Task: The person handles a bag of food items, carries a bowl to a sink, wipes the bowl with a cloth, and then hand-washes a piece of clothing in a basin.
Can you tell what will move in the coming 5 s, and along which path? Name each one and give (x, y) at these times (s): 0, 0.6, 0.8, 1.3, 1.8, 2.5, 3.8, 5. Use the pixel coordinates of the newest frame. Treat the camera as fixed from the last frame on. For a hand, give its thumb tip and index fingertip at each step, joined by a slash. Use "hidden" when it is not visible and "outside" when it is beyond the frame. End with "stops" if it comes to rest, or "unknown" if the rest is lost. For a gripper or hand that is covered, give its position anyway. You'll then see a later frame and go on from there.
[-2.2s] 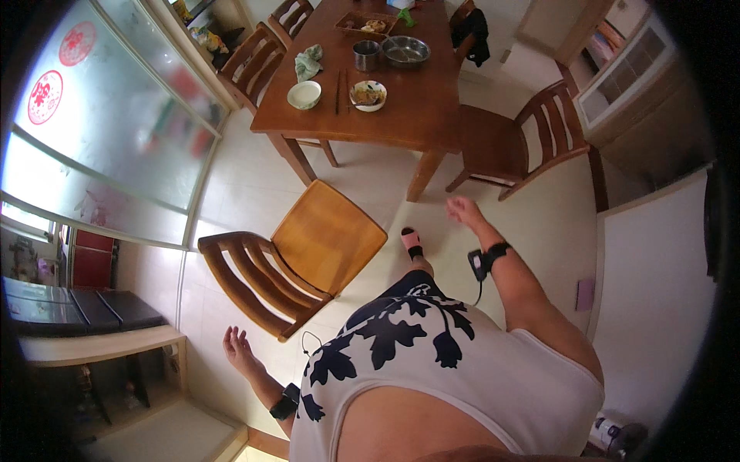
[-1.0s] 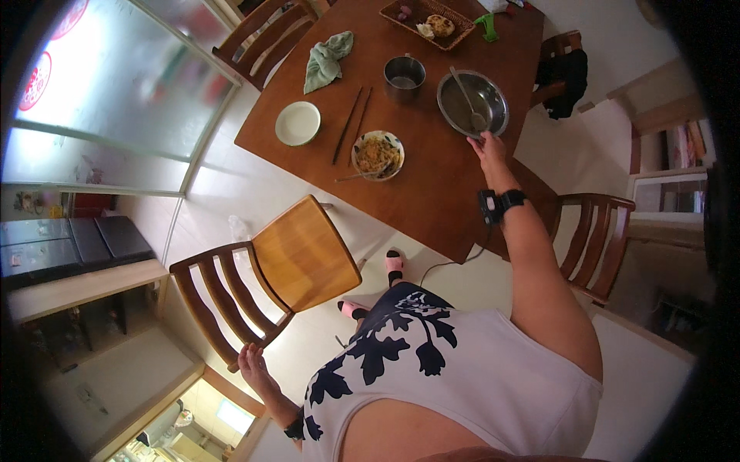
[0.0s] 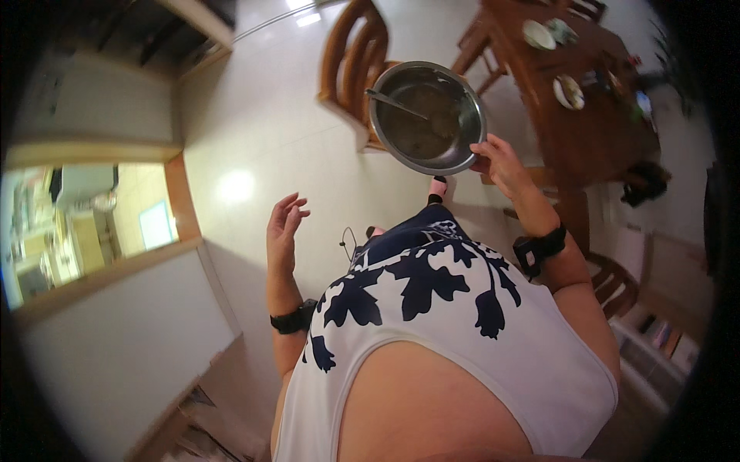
stainless steel bowl: (427, 118) (209, 161) (184, 153) (155, 97) (166, 37) outside outside outside
metal ladle: (407, 110) (205, 168) (181, 158) (149, 100) (166, 39) outside outside outside
left hand: (297, 207)/(298, 196) (237, 211)/(231, 203) (217, 201)/(214, 196) (176, 134)/(177, 131) (173, 74)/(178, 72) (194, 4)/(199, 4) outside outside
right hand: (475, 143)/(472, 143) (267, 152)/(269, 155) (240, 145)/(244, 148) (204, 97)/(211, 99) (188, 28)/(193, 25) outside outside outside

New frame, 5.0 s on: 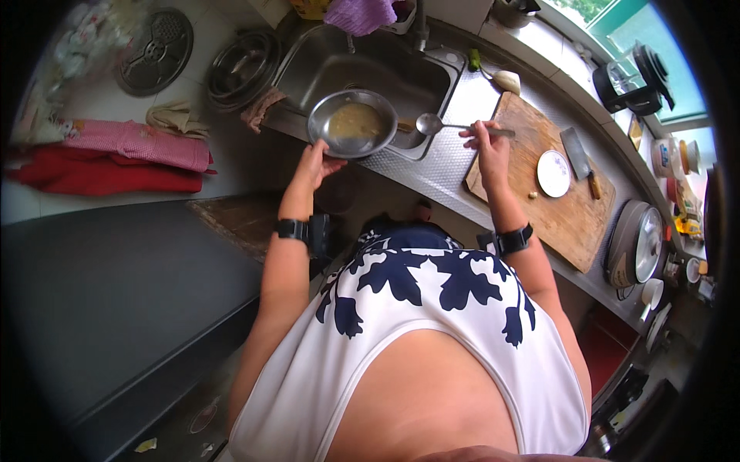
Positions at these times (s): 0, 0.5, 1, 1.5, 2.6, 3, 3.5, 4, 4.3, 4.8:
stainless steel bowl: (353, 124) (341, 78) (336, 53) (355, 71) (377, 92) stops
metal ladle: (457, 127) (450, 82) (439, 47) (448, 58) (373, 106) (367, 114) (363, 116) (359, 119) (356, 121) (358, 108)
yellow-brown scrub sponge: (405, 126) (405, 126) (405, 126) (405, 126) (405, 126) (412, 124) (399, 103) hidden hidden hidden
left hand: (325, 143)/(332, 144) (330, 90)/(317, 84) (325, 83)/(322, 56) (341, 95)/(342, 92) (368, 97)/(374, 99) (368, 107)/(375, 111) (366, 105)/(370, 110) (363, 106)/(367, 113) (364, 97)/(369, 104) (362, 89)/(361, 97)
right hand: (480, 121)/(474, 126) (459, 73)/(459, 80) (441, 46)/(446, 46) (445, 53)/(451, 56) (388, 102)/(380, 103) (404, 112)/(400, 120) (397, 100)/(401, 98) (372, 89)/(374, 86) (375, 85)/(376, 80) (372, 88)/(372, 84)

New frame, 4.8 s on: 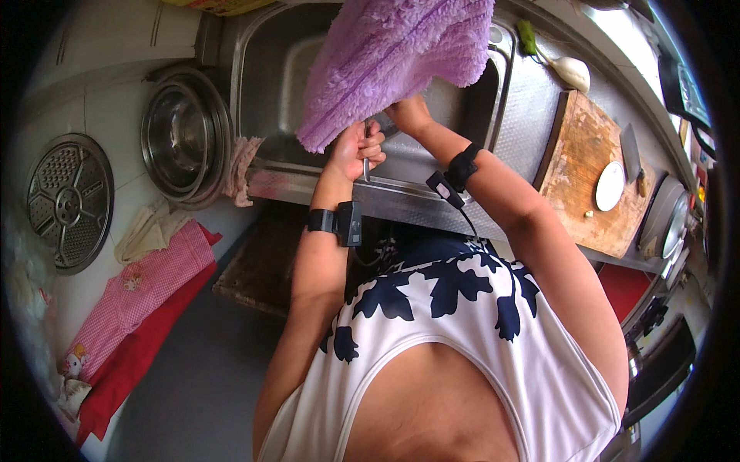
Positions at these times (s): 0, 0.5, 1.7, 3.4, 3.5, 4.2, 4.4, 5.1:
stainless steel bowl: (386, 122) (386, 122) (386, 122) (386, 122) (386, 122) (386, 122) (386, 122) (397, 133)
metal ladle: (367, 150) (365, 156) (366, 145) (487, 122) (514, 130) (592, 187) stops
left hand: (361, 115)/(366, 133) (340, 112)/(377, 121) (369, 132)/(382, 126) (469, 142)/(475, 130) (493, 145)/(502, 134) (528, 146)/(535, 137) (393, 118)/(392, 111) (358, 116)/(351, 113)
right hand: (374, 109)/(371, 100) (367, 123)/(365, 115) (375, 112)/(370, 103) (430, 150)/(427, 137) (431, 150)/(428, 135) (443, 167)/(443, 149) (446, 167)/(447, 148) (371, 118)/(367, 112)

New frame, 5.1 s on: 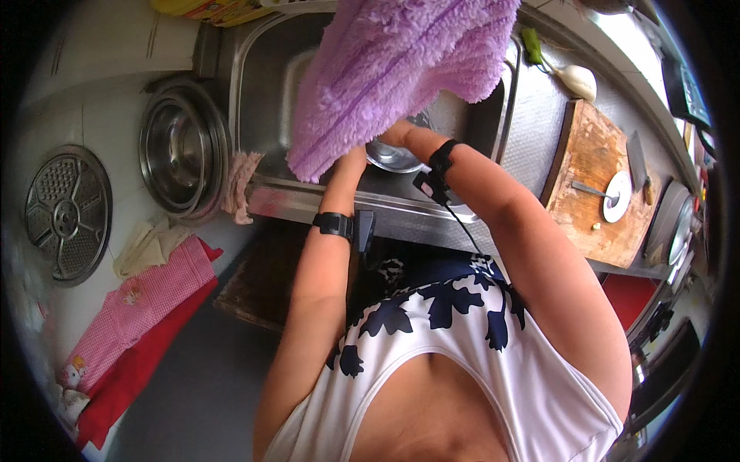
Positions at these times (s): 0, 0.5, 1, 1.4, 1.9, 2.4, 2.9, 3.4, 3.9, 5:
stainless steel bowl: (397, 144) (393, 140) (400, 144) (407, 147) (396, 130) (374, 137) (389, 124) (389, 145) (384, 117) (379, 130)
yellow-brown scrub sponge: hidden hidden hidden (383, 118) (394, 149) (375, 118) (347, 137) (349, 140) (351, 143) (434, 146)
left hand: (356, 128)/(349, 125) (357, 130)/(351, 127) (352, 130)/(352, 131) (362, 127)/(362, 135) (346, 120)/(347, 128) (332, 120)/(338, 118) (329, 129)/(344, 127) (342, 125)/(346, 125) (319, 123)/(329, 118) (344, 154)/(338, 144)
right hand: (369, 130)/(365, 124) (392, 127)/(394, 118) (407, 115)/(402, 104) (379, 125)/(375, 118) (395, 153)/(395, 143) (383, 121)/(377, 103) (363, 161)/(349, 149) (358, 102)/(362, 93) (365, 159)/(361, 141) (423, 123)/(434, 119)

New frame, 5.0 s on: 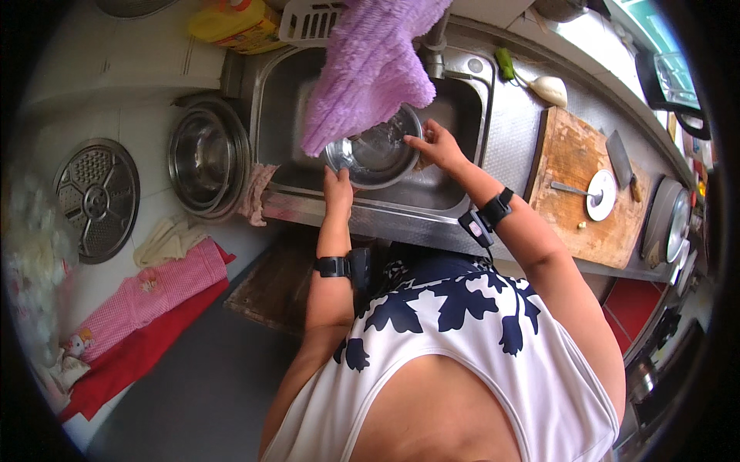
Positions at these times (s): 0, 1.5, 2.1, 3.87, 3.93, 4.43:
stainless steel bowl: (373, 144) (352, 152) (304, 136) (463, 169) (472, 165) (475, 131)
fluffy purple cloth: (370, 72) (370, 72) (455, 66) (521, 88) (521, 102) (546, 217)
left hand: (347, 168)/(342, 160) (328, 159)/(317, 136) (279, 166)/(275, 137) (453, 206)/(472, 194) (462, 206)/(477, 192) (432, 148)/(427, 136)
right hand: (413, 140)/(423, 136) (473, 58)/(464, 56) (554, 71)/(533, 44) (545, 119)/(511, 111) (541, 112)/(502, 117) (571, 213)/(559, 206)

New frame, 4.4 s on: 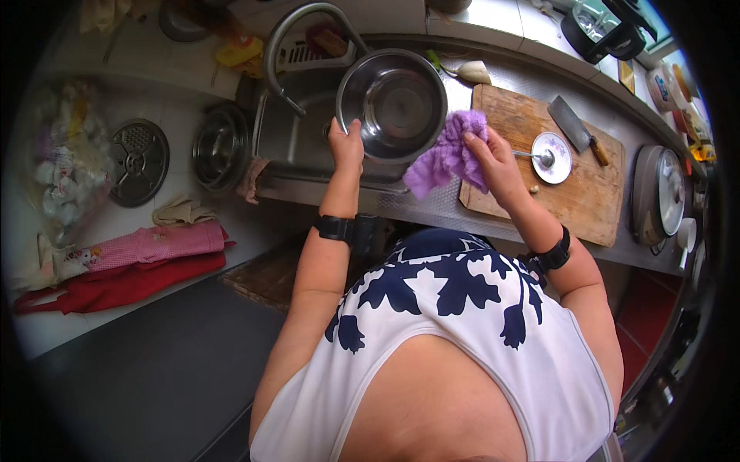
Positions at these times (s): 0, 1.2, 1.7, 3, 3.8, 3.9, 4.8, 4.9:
stainless steel bowl: (391, 106) (378, 164) (328, 189) (235, 149) (228, 146) (228, 145) (188, 149) (188, 149)
fluffy purple cloth: (451, 154) (359, 181) (348, 125) (277, 179) (272, 137) (270, 132) (315, 45) (304, 44)
left hand: (357, 121)/(354, 114) (335, 157)/(335, 161) (284, 182)/(292, 183) (217, 173)/(225, 169) (211, 164)/(217, 174) (209, 165)/(211, 177) (255, 76)/(269, 73) (261, 82)/(268, 79)
right hand: (463, 137)/(452, 136) (357, 188)/(341, 180) (345, 137)/(332, 134) (263, 170)/(256, 171) (248, 130)/(256, 118) (242, 134)/(251, 113) (309, 2)/outside (310, 3)/outside

